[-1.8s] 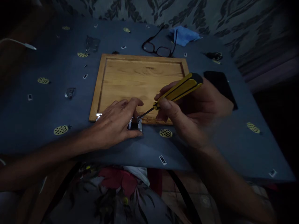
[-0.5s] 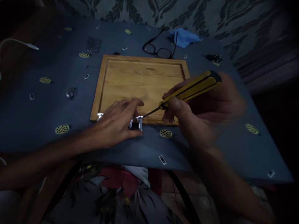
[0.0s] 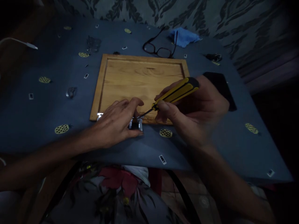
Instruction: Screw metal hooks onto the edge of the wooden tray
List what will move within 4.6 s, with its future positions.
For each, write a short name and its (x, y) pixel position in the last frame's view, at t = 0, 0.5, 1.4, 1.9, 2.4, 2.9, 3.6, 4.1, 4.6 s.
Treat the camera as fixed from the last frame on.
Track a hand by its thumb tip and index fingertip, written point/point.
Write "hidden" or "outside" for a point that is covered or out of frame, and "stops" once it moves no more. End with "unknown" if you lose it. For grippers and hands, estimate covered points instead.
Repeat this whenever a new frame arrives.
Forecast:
yellow and black screwdriver: (173, 95) (172, 101) (173, 97) (181, 94) (176, 102) (175, 95) (168, 96) (171, 94) (181, 90)
right hand: (149, 106)/(165, 98) (150, 109)/(163, 102) (157, 104)/(158, 92) (165, 95)/(165, 94) (155, 105)/(161, 103) (159, 101)/(164, 96) (151, 105)/(159, 101) (157, 100)/(161, 99) (167, 94)/(171, 97)

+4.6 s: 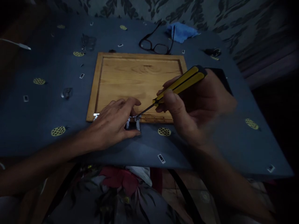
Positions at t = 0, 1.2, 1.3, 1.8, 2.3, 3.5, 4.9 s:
yellow and black screwdriver: (176, 88) (177, 92) (186, 88) (173, 93) (168, 96) (172, 90) (172, 92)
right hand: (162, 92)/(166, 95) (153, 101)/(168, 98) (162, 93)/(172, 94) (148, 100)/(166, 102) (146, 107)/(157, 100) (145, 104)/(162, 101) (145, 104)/(160, 99)

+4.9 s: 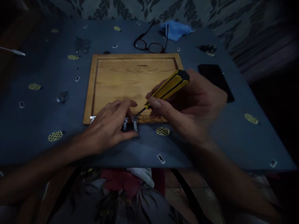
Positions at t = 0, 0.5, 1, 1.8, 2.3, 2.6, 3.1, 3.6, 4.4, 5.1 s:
yellow and black screwdriver: (165, 91) (160, 98) (167, 89) (161, 96) (168, 90) (163, 93) (161, 98) (166, 91) (163, 92) (167, 93)
right hand: (139, 105)/(154, 99) (136, 117)/(149, 102) (140, 104)/(159, 100) (137, 114)/(149, 101) (140, 102)/(158, 97) (137, 106)/(152, 98) (136, 112)/(149, 103) (139, 103)/(154, 99) (142, 107)/(149, 101) (138, 106)/(159, 104)

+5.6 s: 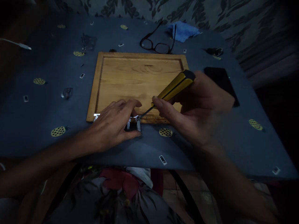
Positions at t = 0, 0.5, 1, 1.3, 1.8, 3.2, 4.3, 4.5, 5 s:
yellow and black screwdriver: (170, 91) (169, 92) (170, 91) (169, 92) (176, 91) (189, 95) (174, 107) stops
right hand: (145, 103)/(169, 105) (144, 105)/(164, 109) (144, 106)/(163, 107) (143, 109)/(164, 108) (146, 105)/(173, 108) (166, 92)/(173, 93) (148, 114)/(160, 107) (147, 115)/(159, 108) (151, 109)/(160, 105)

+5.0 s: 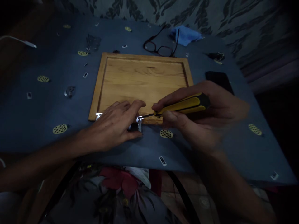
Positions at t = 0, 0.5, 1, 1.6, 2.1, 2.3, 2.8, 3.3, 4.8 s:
yellow and black screwdriver: (178, 107) (174, 99) (176, 104) (183, 96) (177, 96) (176, 98) (170, 100) (168, 101) (167, 102)
right hand: (154, 110)/(164, 106) (159, 108)/(161, 90) (152, 111)/(165, 101) (162, 104)/(168, 93) (156, 106)/(164, 94) (152, 112)/(165, 97) (149, 114)/(155, 97) (149, 116)/(155, 99) (145, 121)/(154, 109)

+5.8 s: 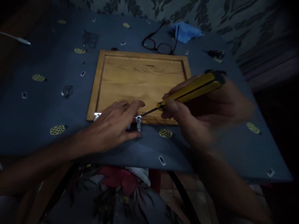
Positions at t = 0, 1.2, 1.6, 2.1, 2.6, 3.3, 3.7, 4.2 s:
yellow and black screwdriver: (186, 93) (171, 105) (190, 93) (176, 98) (172, 104) (182, 93) (174, 96) (172, 103)
right hand: (155, 103)/(170, 99) (144, 118)/(156, 109) (161, 99)/(168, 101) (145, 110)/(164, 106) (145, 118)/(157, 117) (156, 103)/(160, 97) (149, 107)/(156, 100) (146, 115)/(153, 104)

